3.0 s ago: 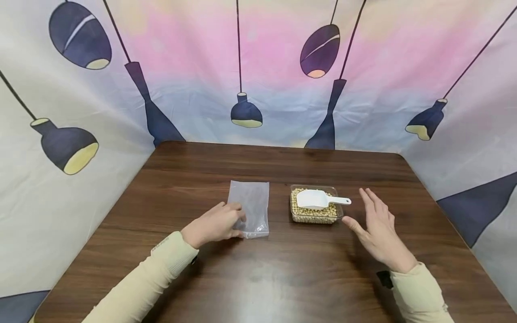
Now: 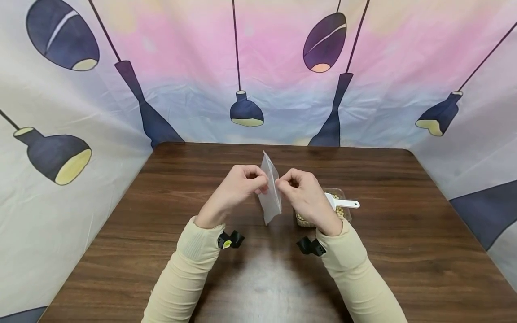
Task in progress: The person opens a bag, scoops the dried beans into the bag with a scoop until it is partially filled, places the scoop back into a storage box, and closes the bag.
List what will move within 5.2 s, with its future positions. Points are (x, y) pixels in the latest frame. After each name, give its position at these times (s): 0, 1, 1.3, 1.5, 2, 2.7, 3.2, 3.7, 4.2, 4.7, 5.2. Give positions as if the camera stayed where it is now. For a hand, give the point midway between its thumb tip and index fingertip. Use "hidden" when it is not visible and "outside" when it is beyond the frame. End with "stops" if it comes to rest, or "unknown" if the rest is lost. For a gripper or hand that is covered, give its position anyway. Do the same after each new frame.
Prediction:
clear plastic zip bag: (271, 192) (271, 191) (269, 195) (271, 187) (274, 186) (274, 192) (275, 197) (278, 200) (270, 196) (269, 197) (266, 198)
white plastic scoop: (332, 202) (332, 202) (332, 202) (332, 202) (332, 202) (332, 202) (332, 202) (332, 202) (332, 202) (332, 202) (334, 215)
left hand: (260, 183) (263, 185) (262, 187) (256, 185) (253, 180) (273, 178) (279, 190) (282, 194) (272, 186) (270, 186) (267, 186)
right hand: (272, 185) (269, 184) (269, 186) (277, 183) (284, 180) (278, 178) (280, 174) (281, 173) (318, 168) (360, 200) (351, 201)

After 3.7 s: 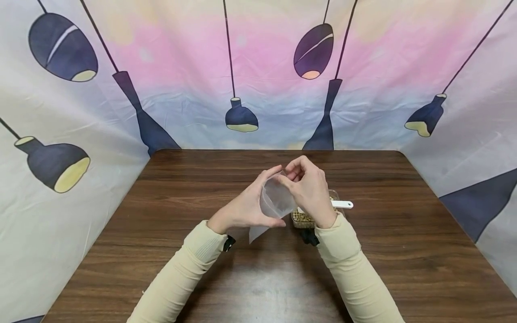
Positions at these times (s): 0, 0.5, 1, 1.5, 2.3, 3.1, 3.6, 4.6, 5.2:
clear plastic zip bag: (273, 201) (265, 197) (264, 199) (261, 200) (262, 198) (261, 198) (261, 197) (273, 197) (276, 198)
white plastic scoop: (338, 205) (338, 205) (338, 205) (320, 208) (342, 208) (340, 206) (334, 206) (354, 203) (345, 181)
left hand: (277, 195) (267, 187) (265, 187) (262, 188) (262, 187) (261, 186) (261, 185) (272, 183) (274, 184)
right hand: (275, 175) (310, 169) (353, 200) (344, 201) (356, 190) (358, 192) (351, 199) (362, 191) (353, 166)

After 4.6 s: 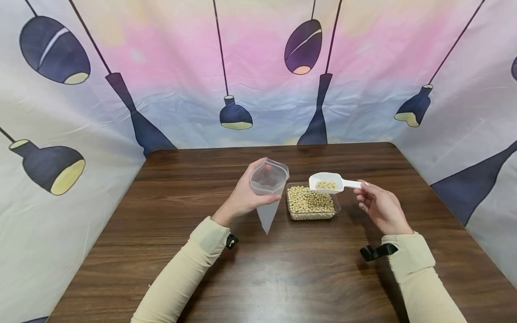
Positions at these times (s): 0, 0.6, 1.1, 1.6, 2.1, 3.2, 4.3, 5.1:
white plastic scoop: (331, 183) (316, 162) (298, 160) (295, 161) (300, 159) (331, 195) (326, 195) (325, 156)
right hand: (353, 182) (344, 158) (327, 151) (322, 147) (328, 141) (353, 181) (347, 194) (352, 152)

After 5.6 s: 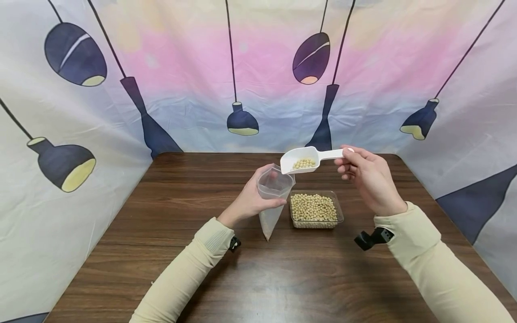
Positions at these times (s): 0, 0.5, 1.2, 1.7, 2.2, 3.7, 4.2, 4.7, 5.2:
clear plastic zip bag: (273, 196) (273, 196) (271, 194) (272, 194) (272, 194) (267, 191) (261, 186) stops
white plastic scoop: (305, 159) (301, 162) (333, 166) (337, 203) (332, 206) (332, 207) (332, 205) (339, 197) (345, 174)
left hand: (272, 183) (272, 183) (270, 181) (270, 181) (271, 180) (264, 177) stops
right hand: (336, 148) (328, 148) (357, 152) (351, 185) (350, 193) (350, 200) (351, 199) (358, 191) (368, 170)

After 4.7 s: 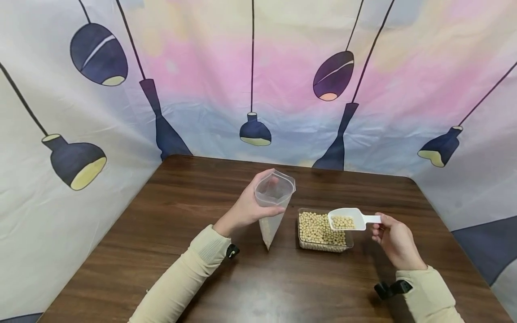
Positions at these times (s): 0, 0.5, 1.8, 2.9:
clear plastic zip bag: (273, 203) (275, 204) (280, 211) (280, 210)
white plastic scoop: (351, 219) (360, 197) (316, 183) (314, 186)
left hand: (271, 190) (273, 189) (280, 197) (281, 198)
right hand: (372, 215) (385, 196) (349, 186) (348, 186)

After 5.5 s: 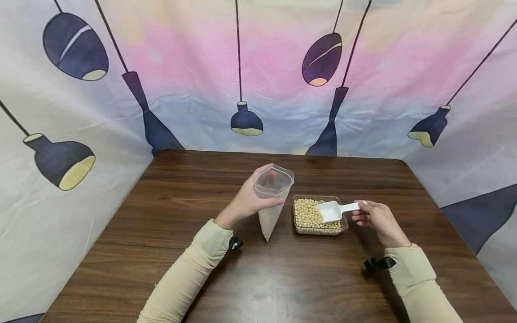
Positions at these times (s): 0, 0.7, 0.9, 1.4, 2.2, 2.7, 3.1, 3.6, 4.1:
white plastic scoop: (334, 211) (335, 206) (340, 198) (341, 170) (313, 165) (311, 163) (311, 161) (336, 172) (339, 208)
right hand: (352, 202) (355, 203) (362, 197) (370, 170) (348, 157) (346, 155) (347, 152) (364, 158) (347, 191)

